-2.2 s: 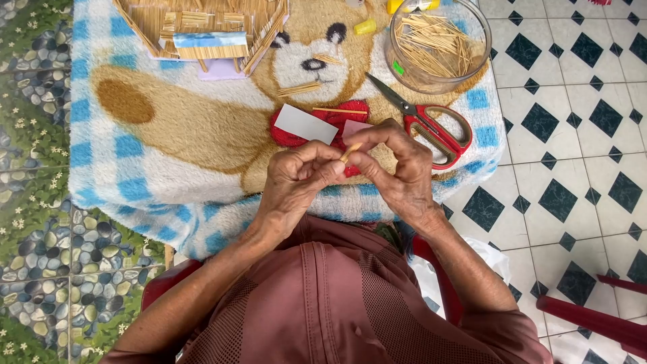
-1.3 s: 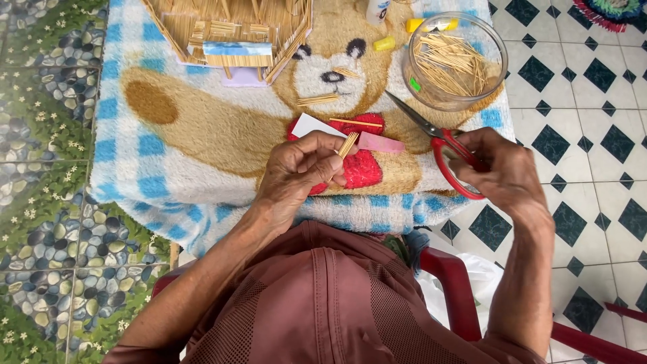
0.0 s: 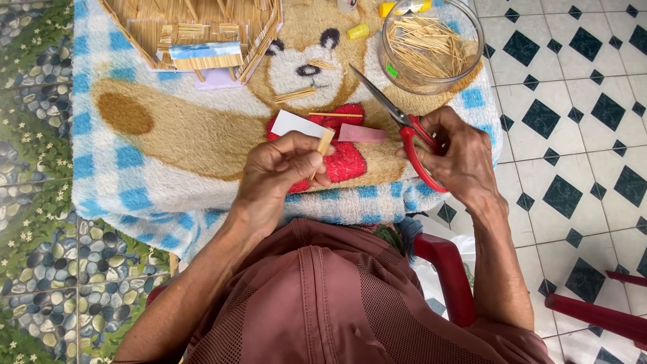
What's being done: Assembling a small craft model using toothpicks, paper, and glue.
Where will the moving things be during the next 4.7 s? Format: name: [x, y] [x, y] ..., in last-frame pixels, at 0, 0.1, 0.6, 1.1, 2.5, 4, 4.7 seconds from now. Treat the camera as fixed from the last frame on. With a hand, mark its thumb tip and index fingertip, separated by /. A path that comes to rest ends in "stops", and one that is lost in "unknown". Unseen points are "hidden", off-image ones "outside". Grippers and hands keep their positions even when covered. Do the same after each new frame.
red-handled scissors: [409, 129] [409, 125] [415, 154] stops
flat strip of glued toothpicks: [325, 144] [310, 142] [316, 141] [311, 158] [280, 145] [240, 136] [284, 170]
pink sanding block: [362, 133] [362, 133] [358, 134] [291, 147] [285, 162] [278, 174] [257, 169]
left hand: [321, 158]/[330, 148] [311, 149]/[317, 144] [321, 158]/[321, 147] [312, 157]/[311, 146] [263, 156]/[267, 164] [246, 140]/[255, 139] [289, 162]/[282, 155]
right hand: [406, 152]/[421, 133] [411, 142]/[429, 127] [361, 145]/[362, 123] [321, 146]/[308, 133] [308, 156]/[302, 139] [288, 151]/[289, 143] [297, 151]/[285, 128]

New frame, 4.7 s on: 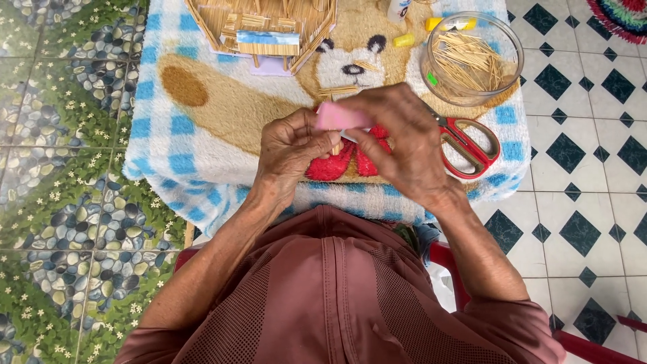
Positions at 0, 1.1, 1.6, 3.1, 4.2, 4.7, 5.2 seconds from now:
flat strip of glued toothpicks: [335, 145] [348, 131] [341, 128] [358, 134] [342, 124] [340, 128] [336, 121]
pink sanding block: [341, 117] [368, 107] [371, 99] [359, 119] [371, 100] [355, 106] [375, 100]
left hand: [341, 137]/[334, 131] [348, 147]/[350, 142] [343, 144]/[340, 137] [357, 149]/[358, 147] [343, 138]/[345, 135] [342, 140]/[342, 135] [338, 134]/[340, 130]
right hand: [351, 127]/[346, 102] [383, 119]/[373, 93] [386, 104]/[386, 86] [369, 115]/[369, 110] [379, 114]/[387, 94] [368, 106]/[366, 95] [383, 112]/[376, 96]

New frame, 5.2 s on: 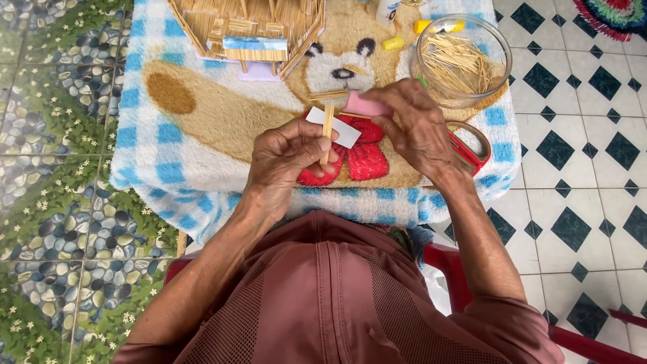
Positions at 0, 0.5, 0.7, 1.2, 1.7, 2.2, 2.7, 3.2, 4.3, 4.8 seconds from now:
flat strip of glued toothpicks: [328, 128] [340, 151] [340, 152] [362, 146] [333, 91] [327, 91] stops
pink sanding block: [367, 104] [363, 124] stops
small bunch of loose toothpicks: hidden hidden hidden hidden hidden hidden hidden hidden [486, 24] [423, 60]
left hand: [329, 143]/[332, 137] [339, 159]/[343, 158] [335, 158]/[339, 157] [330, 131]/[329, 132] [308, 112]/[313, 110] [308, 112]/[310, 109] [307, 111]/[313, 110] [310, 110]/[315, 108] [311, 111]/[317, 109] [348, 118]/[353, 107]
right hand: [375, 117]/[368, 101] [350, 143]/[345, 139] [349, 147]/[354, 150] [386, 143]/[391, 148] [350, 87]/[351, 86] [342, 89]/[343, 84] [483, 63]/[478, 58] [454, 83]/[465, 72] [478, 44]/[488, 39] [414, 84]/[417, 83]

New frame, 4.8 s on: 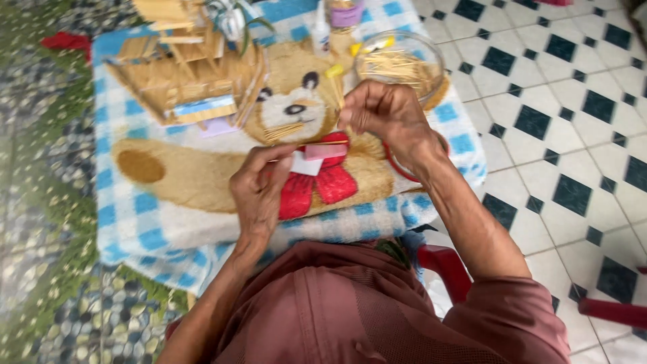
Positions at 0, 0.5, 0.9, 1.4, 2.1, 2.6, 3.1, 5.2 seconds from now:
small bunch of loose toothpicks: [338, 93] [259, 154] [252, 155] [239, 151] [244, 150] [247, 151] [253, 151] [252, 149]
left hand: [289, 157]/[292, 146] [268, 162]/[270, 150] [252, 156]/[256, 155] [227, 150]/[235, 146] [230, 149]/[236, 149] [230, 152]/[238, 152] [237, 149]/[246, 145] [239, 145]/[249, 145]
right hand: [335, 116]/[340, 113] [273, 173]/[273, 166] [277, 175]/[273, 162] [260, 182]/[260, 143] [262, 159]/[268, 156] [264, 159]/[271, 157] [268, 152]/[271, 150] unknown

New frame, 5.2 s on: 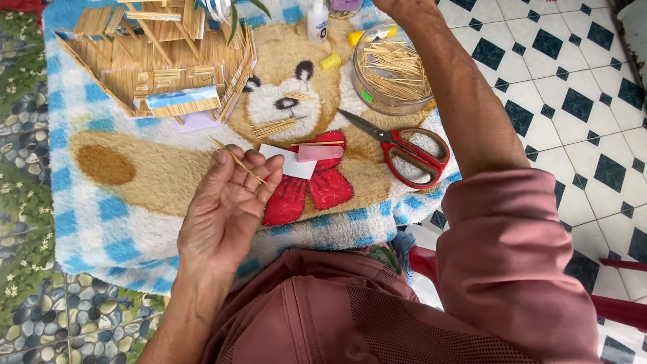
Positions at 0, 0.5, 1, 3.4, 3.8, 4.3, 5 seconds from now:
small bunch of loose toothpicks: [241, 162] [250, 162] [251, 164] [288, 178] [301, 211] [297, 230] [292, 218]
clear jar with purple label: [345, 7] [345, 7] [345, 7] hidden [398, 60] stops
left hand: [225, 158]/[237, 157] [237, 158]/[250, 155] [239, 159]/[251, 157] [278, 168]/[282, 170] [303, 203]/[300, 213] [302, 220]/[283, 239] [297, 216]/[286, 229]

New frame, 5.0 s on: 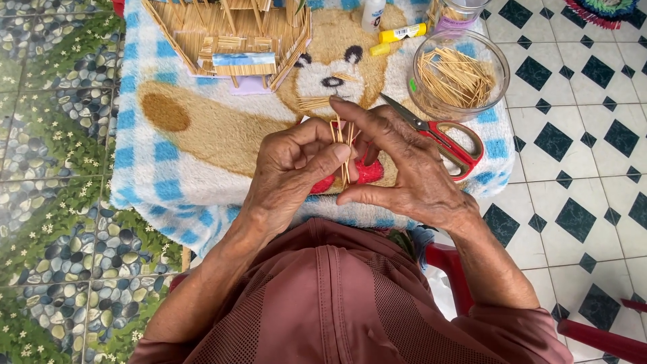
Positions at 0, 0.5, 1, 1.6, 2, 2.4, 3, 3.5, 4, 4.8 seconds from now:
small bunch of loose toothpicks: [344, 152] [359, 158] [361, 164] [341, 141] [337, 131] [336, 147] [329, 146] [323, 119] [294, 105] [315, 124]
single toothpick: hidden hidden hidden hidden [320, 222] [320, 222] [334, 171] [350, 110] [314, 102] hidden
left hand: [348, 151]/[336, 163] [365, 163]/[359, 168] [359, 156]/[368, 165] [347, 148]/[350, 155] [338, 145]/[344, 149] [336, 160]/[343, 162] [331, 156]/[334, 161] [326, 123]/[330, 128] [299, 116]/[302, 119] [319, 128]/[318, 136]
right hand: [340, 202]/[341, 105] [363, 154]/[366, 140] [369, 139]/[375, 136] [359, 149]/[354, 138] [361, 252]/[325, 211] [336, 284]/[307, 268] [319, 237]/[320, 235] [347, 127]/[350, 115] [320, 133]/[326, 104] [301, 186]/[308, 68]

